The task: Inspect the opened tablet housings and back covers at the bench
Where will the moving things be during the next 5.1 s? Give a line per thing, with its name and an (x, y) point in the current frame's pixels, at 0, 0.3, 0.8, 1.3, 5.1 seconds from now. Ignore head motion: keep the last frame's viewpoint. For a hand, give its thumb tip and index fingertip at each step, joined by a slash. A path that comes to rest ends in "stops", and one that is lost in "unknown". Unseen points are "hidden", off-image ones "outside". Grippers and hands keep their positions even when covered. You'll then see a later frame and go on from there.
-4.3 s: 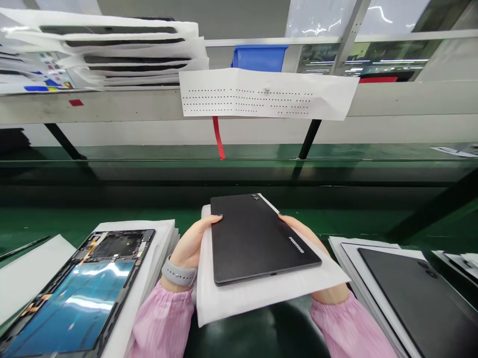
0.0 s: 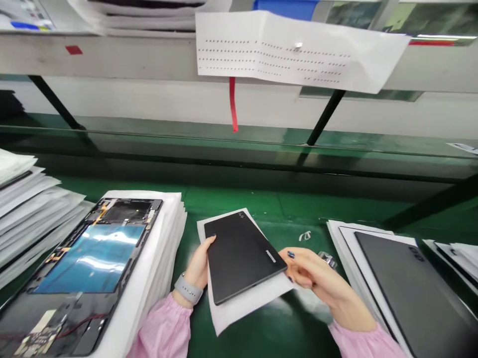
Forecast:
dark grey tablet housing: (240, 256) (243, 252) (263, 232) (239, 249) hidden
white foam sheet: (243, 301) (237, 313) (240, 277) (218, 293) hidden
right hand: (283, 252)/(289, 269) (283, 250)/(281, 252) (288, 248)/(284, 228) (262, 281)/(240, 276) unknown

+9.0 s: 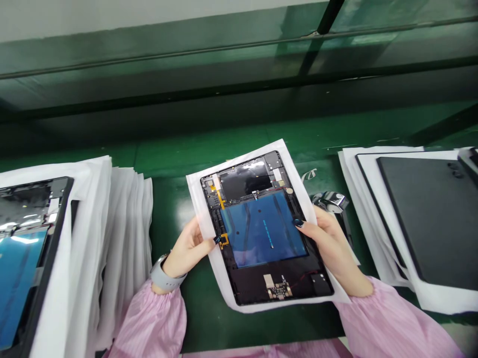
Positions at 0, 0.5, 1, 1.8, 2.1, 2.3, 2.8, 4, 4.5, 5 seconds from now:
dark grey tablet housing: (261, 229) (261, 229) (264, 235) (262, 233) (262, 235) (264, 239) (265, 244) (268, 261) (256, 243) (239, 248)
white foam sheet: (214, 254) (215, 255) (215, 268) (202, 230) (200, 230) (200, 232) (202, 231) (238, 328) (238, 304) (168, 253)
black tweezers: (346, 225) (346, 225) (346, 225) hidden hidden hidden hidden hidden outside (276, 333)
left hand: (223, 239)/(222, 219) (223, 241)/(221, 218) (218, 244)/(218, 217) (215, 246)/(219, 225) (215, 247)/(219, 228) (217, 249)/(219, 232) (214, 249)/(215, 227) (193, 288)/(204, 251) (202, 279)/(206, 257) (185, 296)/(187, 269)
right hand: (292, 222)/(292, 223) (292, 222)/(292, 223) (294, 224)/(292, 223) (296, 228)/(291, 221) (299, 231)/(294, 223) (301, 235)/(292, 220) (303, 242)/(288, 218) (353, 221)/(353, 222) outside/(371, 356) (246, 335)/(231, 324)

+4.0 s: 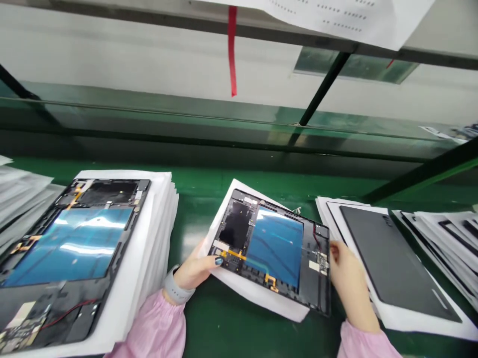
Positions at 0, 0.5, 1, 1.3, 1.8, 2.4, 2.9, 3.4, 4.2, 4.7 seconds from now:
dark grey tablet housing: (270, 247) (259, 249) (241, 261) (242, 260) (242, 259) stops
white foam sheet: (250, 290) (243, 295) (186, 253) (185, 252) stops
black tweezers: hidden (348, 321) (269, 326) (263, 329) (259, 329) (257, 325) (259, 324) (259, 323) (257, 339) (255, 354)
left hand: (223, 258)/(227, 242) (218, 269)/(218, 258) (197, 291)/(195, 274) (197, 295)/(196, 281) (193, 296)/(192, 286) (192, 299)/(193, 281) (193, 298)/(194, 279) (193, 295)/(191, 268) (193, 297)/(194, 283) (192, 300)/(192, 287)
right hand: (326, 246)/(327, 247) (338, 294)/(323, 287) (251, 313)/(241, 300) (246, 315)/(239, 303) (241, 316)/(235, 308) (240, 313)/(235, 304) (241, 312)/(236, 304) (240, 310)/(235, 304) (239, 318)/(232, 315) (245, 320)/(231, 322)

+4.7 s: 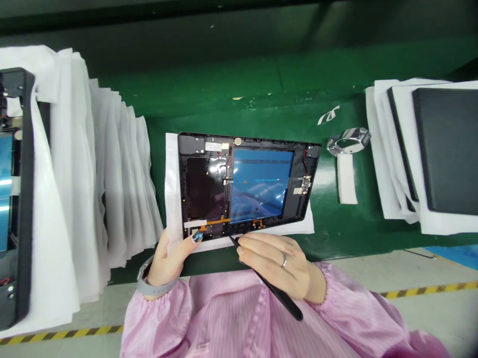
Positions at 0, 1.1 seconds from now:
right hand: (254, 259)/(238, 256) (263, 264)/(241, 259)

